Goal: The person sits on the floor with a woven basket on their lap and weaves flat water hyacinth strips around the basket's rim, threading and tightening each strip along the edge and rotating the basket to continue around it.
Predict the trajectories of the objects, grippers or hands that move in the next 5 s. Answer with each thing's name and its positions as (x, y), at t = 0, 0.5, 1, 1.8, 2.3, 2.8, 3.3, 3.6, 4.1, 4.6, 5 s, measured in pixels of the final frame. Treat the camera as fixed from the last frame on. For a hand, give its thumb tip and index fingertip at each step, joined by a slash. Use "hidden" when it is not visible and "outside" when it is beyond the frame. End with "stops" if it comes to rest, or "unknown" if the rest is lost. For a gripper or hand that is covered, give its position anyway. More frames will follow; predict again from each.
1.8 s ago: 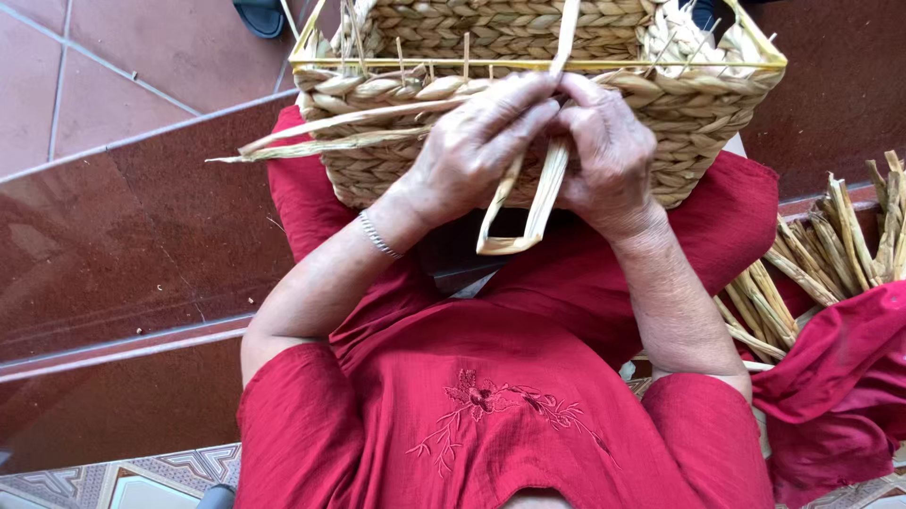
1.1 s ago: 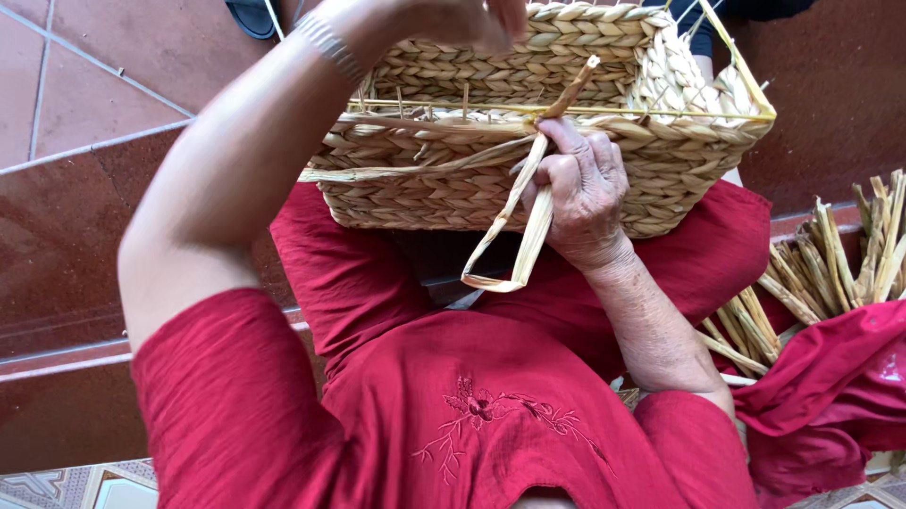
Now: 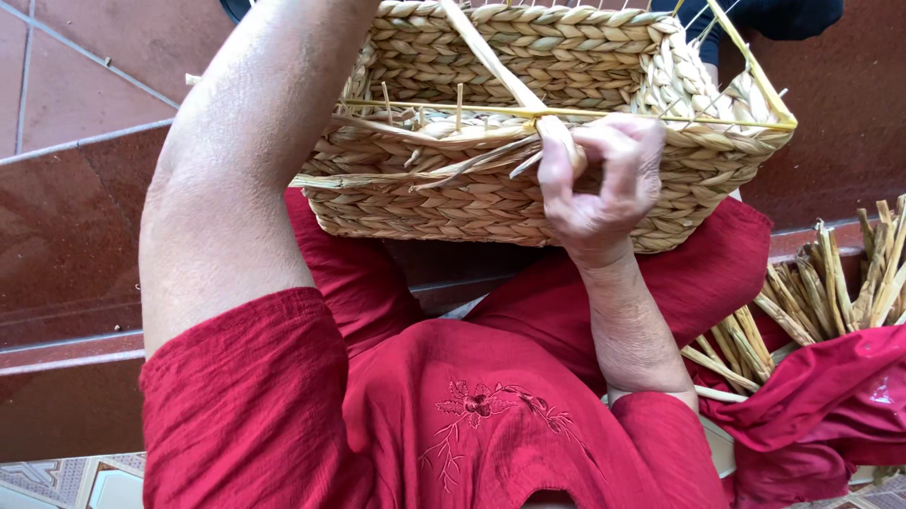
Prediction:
woven rectangular basket with yellow wire frame: (535, 127) (512, 94) (486, 38) outside outside outside outside outside outside outside outside
flat pale water hyacinth strip: (488, 59) (431, 21) (437, 17) outside outside outside outside outside outside outside outside
left hand: (547, 58)/(545, 45) (521, 45)/(515, 33) (441, 12)/(430, 2) outside outside outside outside outside outside outside outside
right hand: (551, 133)/(578, 145) (589, 123)/(597, 100) (527, 30)/outside outside outside outside outside outside outside outside outside

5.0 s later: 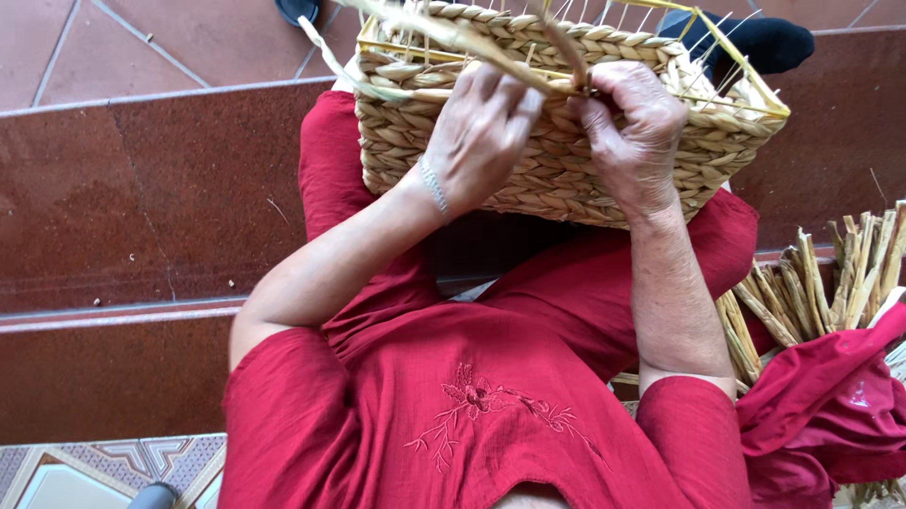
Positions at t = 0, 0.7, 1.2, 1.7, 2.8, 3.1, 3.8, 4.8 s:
woven rectangular basket with yellow wire frame: (562, 113) (549, 107) (549, 110) (554, 110) (558, 117) (538, 113) (488, 129) (460, 130)
flat pale water hyacinth strip: (411, 25) (364, 18) (359, 16) (370, 62) hidden hidden hidden hidden
left hand: (529, 124)/(538, 92) (533, 138)/(546, 106) (458, 74)/(469, 39) (461, 104)/(473, 74) (388, 84)/(361, 92) (362, 84)/(327, 102) (308, 103)/(286, 125) (264, 104)/(247, 123)
right hand: (577, 93)/(580, 79) (545, 76)/(550, 69) (533, 83)/(537, 82) (542, 88)/(552, 89) (718, 127)/(764, 105) (725, 136)/(734, 113) (458, 156)/(487, 118) (746, 250)/(739, 252)

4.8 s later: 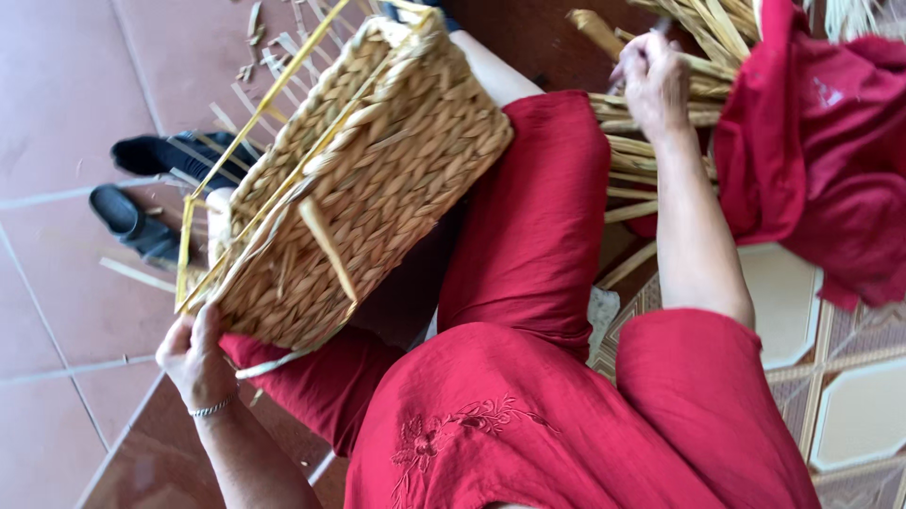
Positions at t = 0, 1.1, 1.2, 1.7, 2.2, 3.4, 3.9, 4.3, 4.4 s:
woven rectangular basket with yellow wire frame: (347, 184) (341, 133) (341, 139) (323, 156) (331, 160) (314, 165) (332, 157) (315, 157) (313, 154)
long tan water hyacinth strip: (623, 54) (84, 500) (64, 502) (135, 326) (161, 353) (131, 340) (156, 351) (132, 362) (122, 358)
left hand: (208, 306)/(212, 327) (59, 441)/(11, 449) (158, 353)/(121, 350) (320, 182)/(305, 172) (329, 219)/(302, 203) (309, 184)/(283, 166) (294, 156)/(281, 160) (314, 185)/(304, 188) (314, 179)/(310, 183)
right hand: (621, 36)/(618, 44) (325, 133)/(311, 122) (323, 137)/(314, 127) (328, 167)/(326, 165) (308, 154)/(306, 146) (297, 164)/(277, 172) (287, 167)/(279, 175) (263, 160)/(255, 165) (255, 159)/(247, 160)

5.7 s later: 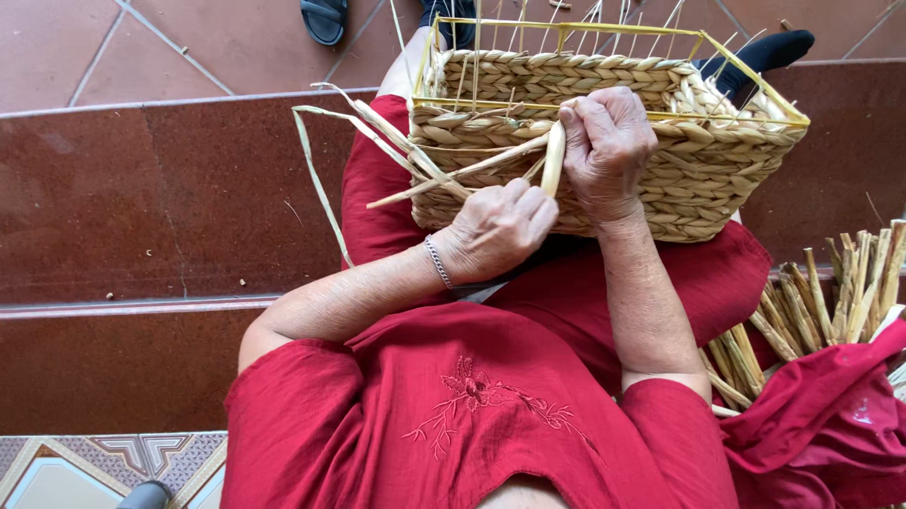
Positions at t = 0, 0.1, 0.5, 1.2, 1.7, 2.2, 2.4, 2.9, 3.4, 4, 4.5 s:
woven rectangular basket with yellow wire frame: (595, 139) (589, 139) (593, 139) (591, 139) (582, 133) (586, 126) (583, 125) (581, 119) (594, 114) (596, 115) (603, 120)
long tan water hyacinth strip: (340, 117) (323, 120) (328, 119) (359, 123) (353, 127) (366, 139) (380, 185) (369, 104) (400, 99) hidden hidden
left hand: (526, 201)/(527, 200) (494, 183)/(492, 186) (456, 133)/(445, 127) (479, 140)/(479, 111) (468, 155)/(475, 130) (457, 147)/(458, 130) (468, 170)/(471, 161) (493, 164)/(509, 139) (529, 94)/(512, 102) (534, 125)/(533, 119) (499, 102)/(497, 68)
right hand: (562, 103)/(572, 106) (555, 107)/(565, 109) (548, 95)/(545, 84) (542, 136)/(532, 110) (536, 122)/(536, 110) (530, 111)/(532, 107) (535, 112)/(531, 106) (538, 95)/(540, 85) (564, 87)/(561, 74) (545, 81)/(552, 76) (541, 110)/(547, 85)

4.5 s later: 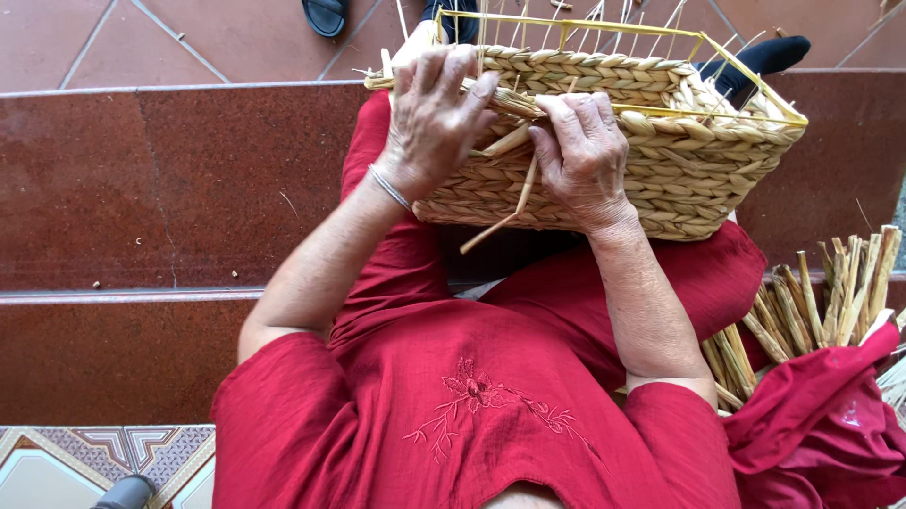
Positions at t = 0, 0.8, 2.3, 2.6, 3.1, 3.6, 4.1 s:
woven rectangular basket with yellow wire frame: (595, 139) (611, 147) (618, 153) (626, 152) (632, 145) (638, 148) (643, 150)
left hand: (493, 115)/(493, 82) (485, 142)/(464, 132) (478, 136)/(456, 127) (504, 162)/(513, 148) (558, 111)/(552, 105) (529, 152)/(541, 113) (496, 153)/(496, 146)
right hand: (534, 126)/(541, 102) (578, 109)/(582, 110) (562, 146)/(550, 121) (558, 130)/(568, 118) (585, 120)/(583, 110) (569, 120)/(562, 117) (566, 110)/(577, 121)

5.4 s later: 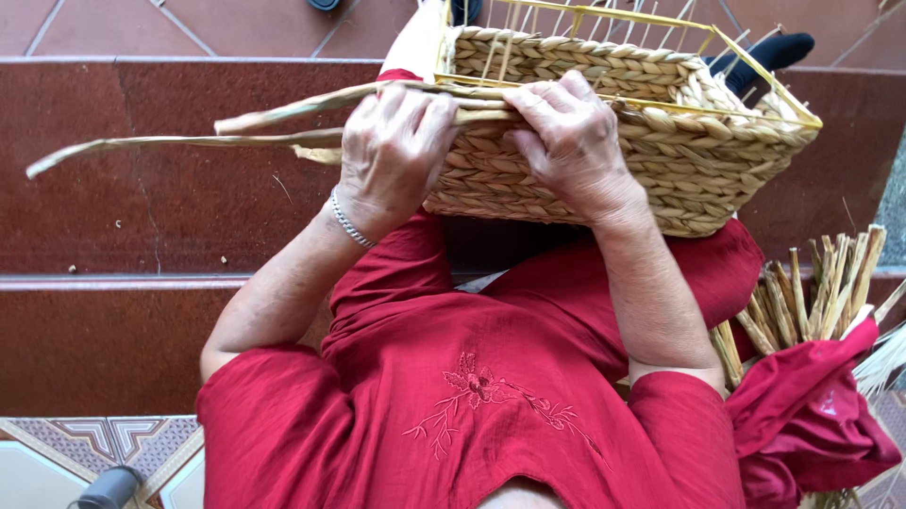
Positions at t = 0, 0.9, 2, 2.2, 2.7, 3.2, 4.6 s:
left hand: (452, 121)/(448, 101) (467, 87)/(488, 39) (509, 139)/(494, 75) (491, 85)/(493, 81) (507, 152)/(493, 87) (453, 114)/(457, 93) (480, 193)/(499, 173)
right hand: (513, 127)/(508, 94) (527, 92)/(527, 77) (534, 92)/(533, 82) (537, 84)/(540, 72) (508, 82)/(523, 85) (534, 75)/(533, 85) (515, 80)/(519, 75)

